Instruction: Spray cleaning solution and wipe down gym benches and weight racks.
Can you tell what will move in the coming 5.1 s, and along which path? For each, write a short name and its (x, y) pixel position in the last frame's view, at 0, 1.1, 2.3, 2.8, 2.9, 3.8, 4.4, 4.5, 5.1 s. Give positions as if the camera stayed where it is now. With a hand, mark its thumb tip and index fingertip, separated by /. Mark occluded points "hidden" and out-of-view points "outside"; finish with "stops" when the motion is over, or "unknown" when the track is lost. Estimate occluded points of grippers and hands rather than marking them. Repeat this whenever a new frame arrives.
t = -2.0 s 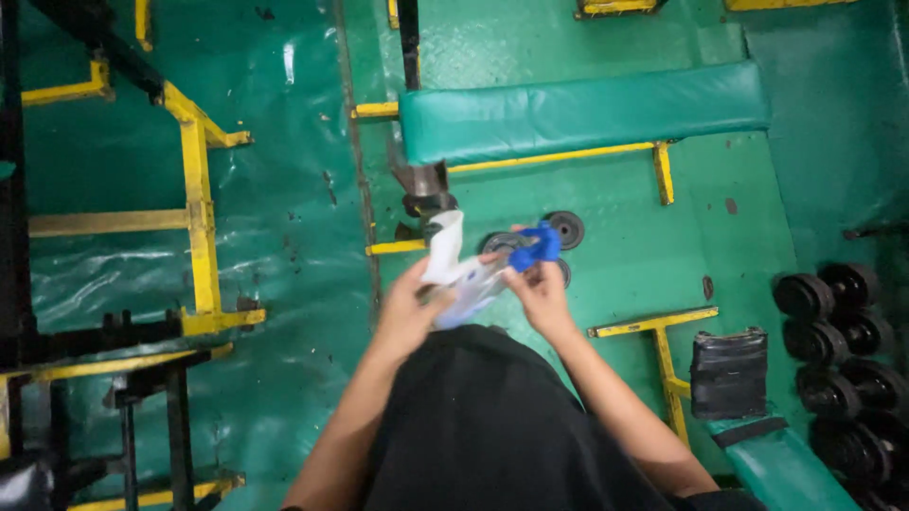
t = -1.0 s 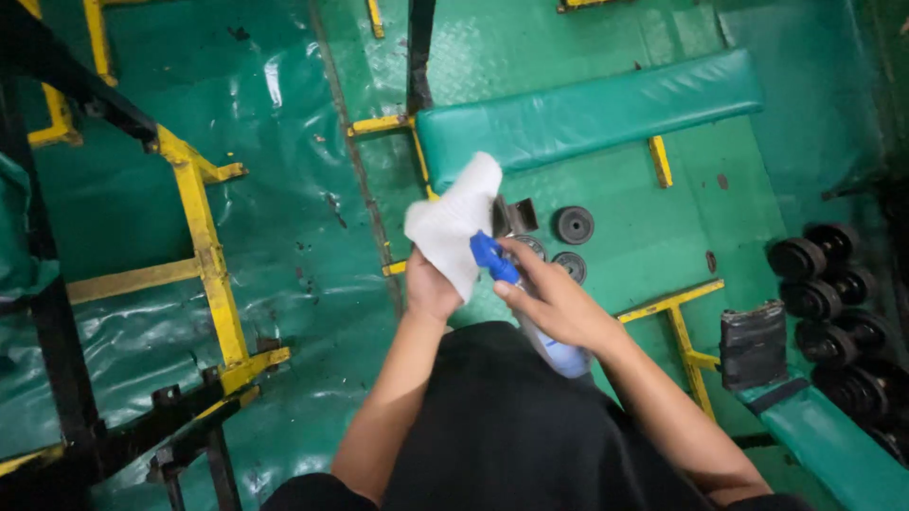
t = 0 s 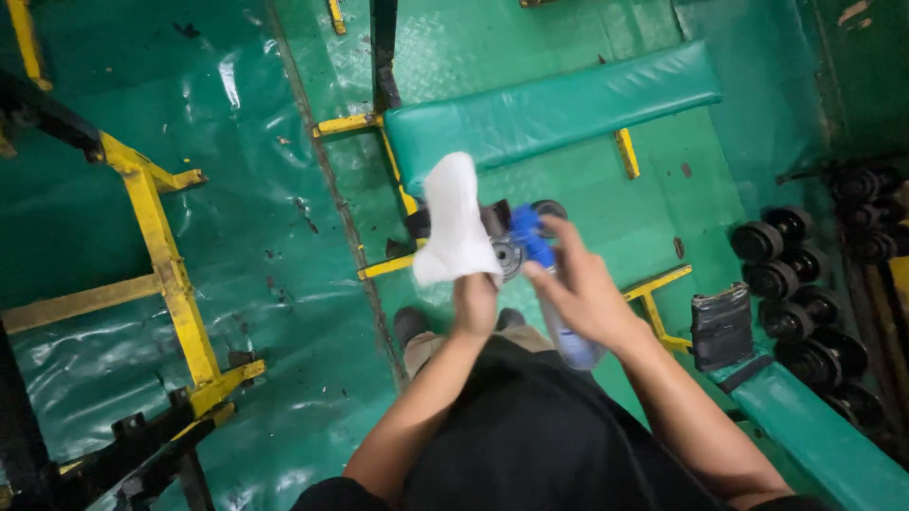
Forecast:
white cleaning cloth: (454, 224) (441, 273) (433, 231) (443, 217) (441, 224) (480, 287) (479, 253) (478, 281) (499, 365)
clear spray bottle with blue trigger: (557, 291) (657, 233) (509, 294) (612, 284) (628, 271) (633, 275) (633, 283) (651, 266) (733, 216)
left hand: (474, 253)/(490, 242) (415, 303)/(422, 264) (431, 227)/(456, 196) (473, 232)/(462, 211) (483, 247)/(470, 226) (512, 255)/(510, 256) (491, 222)/(479, 204) (500, 251)/(489, 234) (483, 442)/(450, 344)
right hand: (523, 270)/(537, 223) (632, 214)/(624, 182) (479, 283)/(503, 251) (589, 263)/(600, 223) (610, 247)/(619, 208) (619, 244)/(632, 211) (627, 250)/(642, 222) (642, 234)/(656, 206) (715, 196)/(714, 166)

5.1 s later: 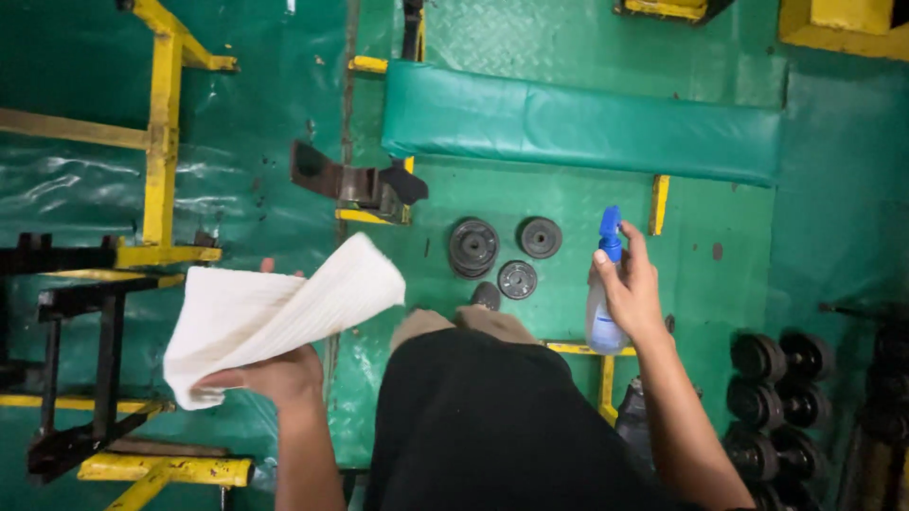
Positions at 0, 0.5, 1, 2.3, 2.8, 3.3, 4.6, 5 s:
white cleaning cloth: (270, 319) (247, 293) (346, 211) (342, 201) (396, 212) (390, 239) (446, 256) (467, 213)
clear spray bottle with blue trigger: (606, 287) (511, 286) (439, 238) (457, 233) (458, 239) (479, 234) (426, 256) (415, 282)
left hand: (194, 377)/(226, 277) (271, 312)/(256, 297) (366, 231)/(351, 220) (357, 193)/(366, 178) (403, 207)/(387, 187) (405, 209)/(390, 187) (438, 276)/(426, 240) (431, 300)/(422, 252)
right hand: (594, 257)/(614, 226) (497, 262)/(509, 232) (436, 235)/(420, 206) (459, 216)/(445, 189) (461, 220)/(448, 198) (489, 218)/(481, 194) (455, 242)/(450, 236) (485, 220)/(488, 213)

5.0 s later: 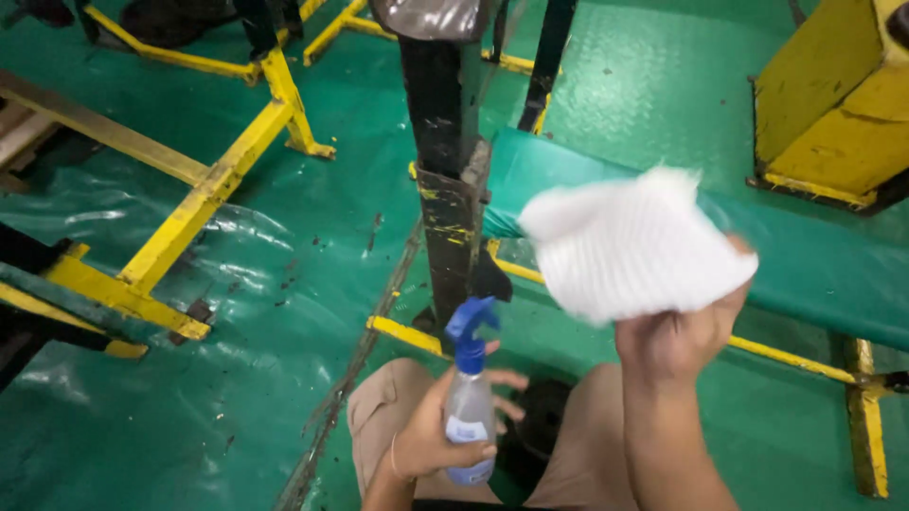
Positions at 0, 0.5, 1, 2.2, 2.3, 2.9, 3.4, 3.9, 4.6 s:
white cleaning cloth: (635, 248) (480, 131) (517, 235) (454, 290) (487, 304) (467, 165) (508, 275) (467, 392) (622, 213)
clear spray bottle with blue trigger: (470, 400) (395, 412) (379, 420) (423, 420) (419, 416) (424, 402) (423, 394) (526, 391) (527, 345)
left hand: (497, 453)/(498, 342) (428, 453)/(416, 364) (410, 457)/(399, 377) (440, 449)/(442, 381) (439, 444)/(440, 378) (445, 430)/(443, 370) (439, 416)/(443, 367) (518, 413)/(552, 394) (548, 350)/(527, 284)
right hand: (680, 268)/(693, 251) (494, 147)/(503, 111) (525, 250)/(523, 239) (451, 278)/(480, 235) (484, 287)/(492, 255) (476, 175)/(479, 132) (495, 299)/(483, 298) (598, 318)/(587, 296) (591, 208)/(646, 184)

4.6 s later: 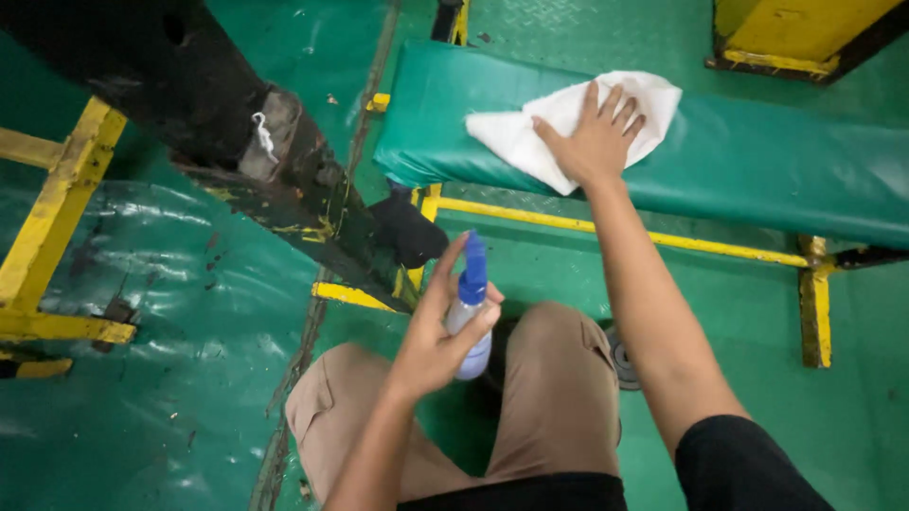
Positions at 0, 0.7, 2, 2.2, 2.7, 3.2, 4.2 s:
white cleaning cloth: (571, 125) (678, 125) (567, 122) (500, 114) (552, 127) (500, 125) (586, 126)
clear spray bottle with blue trigger: (470, 312) (487, 194) (471, 231) (477, 241) (472, 252) (468, 238) (476, 238)
left hand: (494, 314)/(461, 239) (493, 128)/(488, 127) (481, 199)/(463, 167) (493, 215)/(472, 177) (487, 227)/(466, 184) (484, 214)/(486, 194) (492, 216)/(477, 180)
right hand: (534, 125)/(595, 84) (658, 133)/(671, 111) (501, 155)/(556, 86) (453, 142)/(490, 74) (505, 149)/(515, 95) (458, 190)/(445, 128) (529, 143)/(550, 83)

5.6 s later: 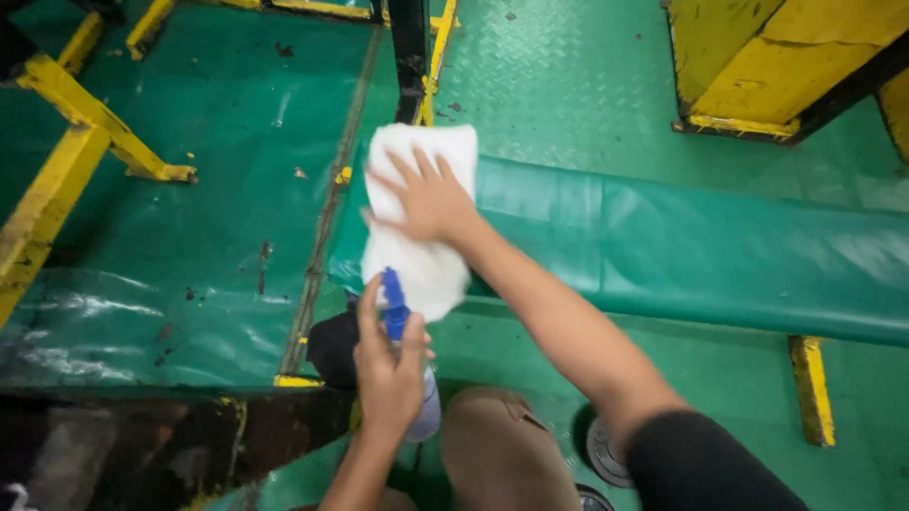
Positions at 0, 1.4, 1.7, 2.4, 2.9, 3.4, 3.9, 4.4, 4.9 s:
white cleaning cloth: (419, 220) (494, 235) (374, 217) (488, 214) (738, 288) (536, 221) (524, 234) (492, 206) (563, 214)
clear spray bottle with blue trigger: (409, 362) (394, 369) (388, 382) (468, 366) (510, 342) (471, 296) (460, 295) (448, 307) (461, 321)
left hand: (422, 316)/(382, 275) (388, 326)/(351, 286) (390, 341)/(355, 296) (478, 320)/(475, 286) (533, 280)/(528, 274) (459, 227)/(464, 225) (433, 233)/(460, 237) (419, 240)/(449, 247) (441, 247)/(466, 254)
right hand: (370, 226)/(366, 172) (429, 220)/(460, 166) (329, 186)/(352, 135) (465, 204)/(472, 165) (682, 291)/(704, 257) (489, 215)/(494, 170) (510, 263)/(519, 223) (488, 261)/(489, 227) (533, 222)/(564, 177)

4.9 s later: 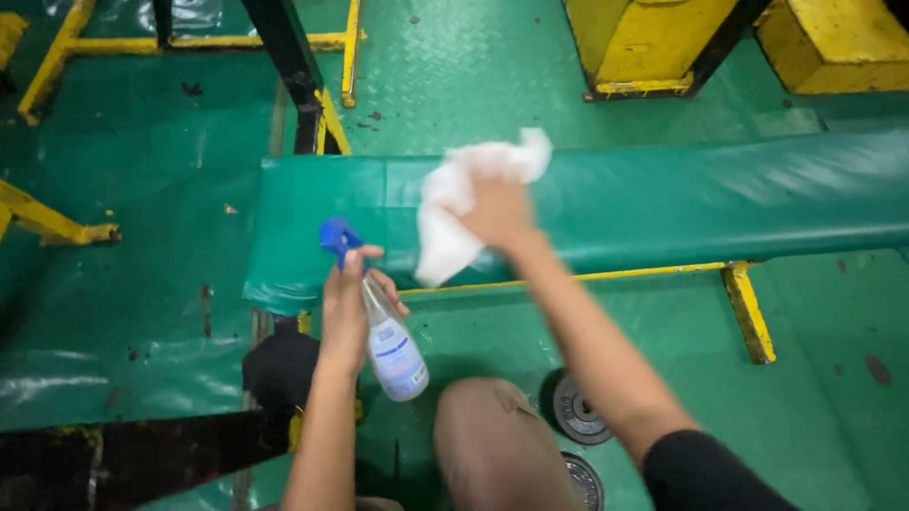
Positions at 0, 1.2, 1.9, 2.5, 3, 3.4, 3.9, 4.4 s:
white cleaning cloth: (473, 199) (769, 143) (755, 153) (535, 164) (580, 188) (469, 204) (728, 156) (764, 160)
clear spray bottle with blue trigger: (381, 319) (519, 224) (495, 237) (391, 173) (387, 170) (382, 181) (619, 228) (662, 248)
left hand: (343, 252)/(376, 255) (522, 195)/(488, 188) (513, 213)/(486, 198) (400, 154)/(389, 146) (403, 154)/(387, 150) (402, 171)/(382, 158) (626, 210)/(564, 193) (678, 209)/(623, 209)
right hand: (446, 212)/(467, 164) (711, 154)/(751, 142) (714, 162)/(750, 143) (491, 157)/(499, 122) (544, 209)/(556, 195) (456, 248)/(447, 210) (667, 152)/(701, 121) (726, 216)/(752, 154)

